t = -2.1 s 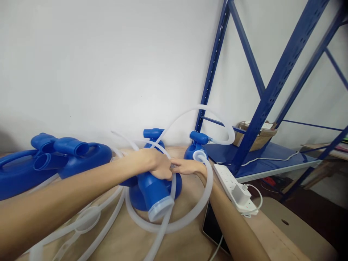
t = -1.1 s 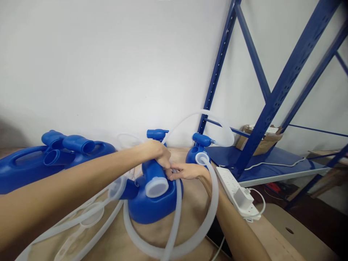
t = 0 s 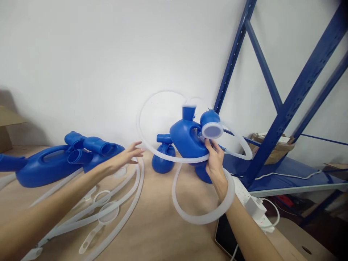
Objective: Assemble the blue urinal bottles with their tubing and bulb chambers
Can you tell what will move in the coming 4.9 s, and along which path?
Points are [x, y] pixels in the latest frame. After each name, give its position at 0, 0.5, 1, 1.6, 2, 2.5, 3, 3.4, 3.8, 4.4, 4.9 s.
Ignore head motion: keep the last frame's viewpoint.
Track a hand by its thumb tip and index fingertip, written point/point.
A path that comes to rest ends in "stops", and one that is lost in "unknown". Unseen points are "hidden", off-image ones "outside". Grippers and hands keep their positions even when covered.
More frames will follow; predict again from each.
blue urinal bottle with bulb chamber and tube: [189, 139] [190, 147] [187, 155] [179, 157] [178, 158] [174, 155] stops
blue urinal bottle: [163, 159] [163, 159] [163, 159] [157, 155] [152, 149] [154, 195] [143, 193] [140, 193] [148, 192] [155, 190] [155, 195]
blue bulb chamber: [165, 138] [165, 138] [165, 138] [160, 137] [143, 128] [159, 154] [151, 155] [152, 156] [154, 156] [157, 160] [157, 171]
translucent corrugated tube with cap: hidden hidden hidden hidden hidden outside outside outside outside [25, 180] [7, 175]
left hand: [146, 147]/[143, 140] [172, 133]/[173, 137] [179, 142]/[176, 144] [160, 148]/[155, 146] [149, 136]/[144, 144] [168, 173]/[156, 180] [102, 198]/[99, 187] [59, 222]/[66, 203] unknown
right hand: [205, 138]/[205, 137] [198, 141]/[199, 141] [183, 158]/[203, 140] [181, 161]/[184, 146] [181, 160]/[190, 143] [176, 170]/[167, 159] [158, 173]/[156, 160] [148, 174]/[153, 157] [154, 176]/[160, 151] [162, 178]/[168, 151] [165, 184]/[164, 152]

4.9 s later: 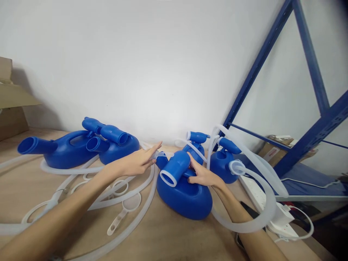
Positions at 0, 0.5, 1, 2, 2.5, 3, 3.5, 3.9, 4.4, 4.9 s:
blue urinal bottle: [185, 194] [186, 195] [186, 192] [186, 192] [186, 192] [188, 194] [188, 192] [186, 190] [185, 191] [182, 187]
blue bulb chamber: [177, 167] [178, 169] [177, 167] [177, 169] [176, 169] [174, 173] [161, 229] stops
translucent corrugated tube with cap: [54, 170] [24, 194] [47, 183] stops
white sealing ring: hidden hidden hidden [144, 161] [157, 155] [158, 156] [158, 157] [158, 156] [158, 163] [155, 165]
left hand: [157, 160]/[163, 143] [127, 168]/[137, 150] [119, 186]/[129, 180] [145, 167]/[145, 163] [162, 156]/[161, 147] [161, 158]/[163, 147] [159, 157]/[162, 152] [164, 157]/[164, 153] [167, 162]/[169, 158] [124, 190]/[117, 178]
right hand: [186, 181]/[182, 148] [188, 180]/[182, 148] [188, 178]/[179, 150] [188, 178]/[176, 154] [188, 177]/[174, 155] [185, 177]/[181, 146] [178, 189]/[169, 168] [178, 188]/[170, 168] [178, 180]/[171, 172] [177, 176]/[171, 164]

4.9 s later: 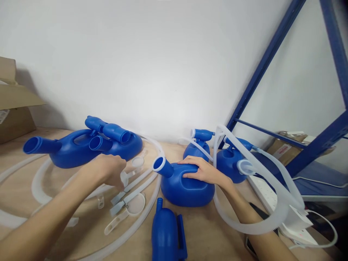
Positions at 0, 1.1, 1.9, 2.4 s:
translucent corrugated tube with cap: [37, 187] [56, 157] [71, 165] [66, 169]
left hand: [127, 189]/[120, 177] [142, 156]/[150, 151] [169, 174]/[164, 150] [168, 175]/[175, 155]
right hand: [181, 176]/[175, 163] [182, 176]/[178, 166] [182, 176]/[177, 167] [185, 158]/[175, 161]

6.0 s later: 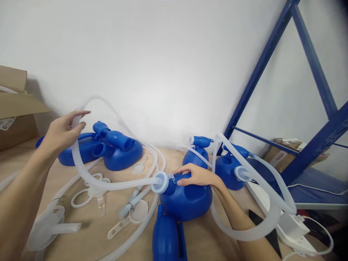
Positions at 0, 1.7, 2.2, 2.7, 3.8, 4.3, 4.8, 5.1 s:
blue urinal bottle: [186, 198] [188, 199] [195, 195] stops
blue bulb chamber: [166, 238] [166, 238] [166, 238] [164, 240] [170, 168] [184, 162] [171, 168] [172, 163]
translucent corrugated tube with cap: [77, 134] hidden [84, 124] [87, 122] [169, 104] [161, 114] [133, 94] [137, 85]
right hand: [175, 185]/[169, 175] [175, 182]/[169, 170] [193, 189]/[186, 182] [167, 260]/[149, 224] [198, 203]/[179, 161] [190, 176]/[184, 151] [178, 185]/[172, 156] [176, 176]/[177, 152]

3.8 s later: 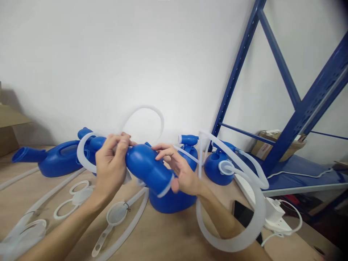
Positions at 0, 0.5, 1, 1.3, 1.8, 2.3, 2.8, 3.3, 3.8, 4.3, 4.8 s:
blue bulb chamber: [148, 168] [166, 161] [152, 169] [152, 163] [164, 157] [166, 163] [178, 156] [180, 150] [176, 151] stops
translucent corrugated tube with cap: [144, 107] [139, 117] [105, 99] [107, 91] [132, 100] [138, 100] [151, 106] [155, 101] [151, 99] [152, 91] [153, 97]
left hand: [126, 135]/[132, 145] [116, 129]/[125, 137] [78, 125]/[92, 137] [91, 125]/[99, 135] [126, 134]/[122, 156] [132, 146]/[125, 169] [145, 146]/[146, 151] [149, 151]/[150, 153] [150, 151]/[147, 168] [151, 153]/[142, 171] [145, 142]/[145, 153]
right hand: [166, 198]/[156, 160] [171, 174]/[162, 151] [158, 184]/[148, 156] [156, 175]/[150, 152] [169, 171]/[165, 150] [171, 178]/[166, 152] [182, 169]/[176, 147] [183, 164]/[181, 140] [178, 166]/[177, 142] [179, 164]/[177, 146] [177, 163]/[175, 145]

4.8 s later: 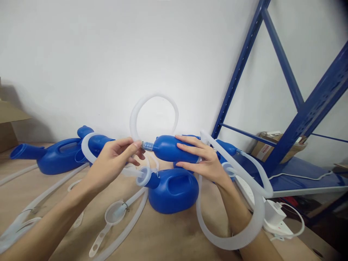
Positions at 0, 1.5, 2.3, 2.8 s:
blue bulb chamber: [175, 149] [170, 147] stops
translucent corrugated tube with cap: [154, 94] [160, 91] [155, 89] [152, 95]
right hand: [178, 163]/[176, 144] [172, 158]/[164, 157] [171, 161]/[168, 150] [171, 162]/[171, 143]

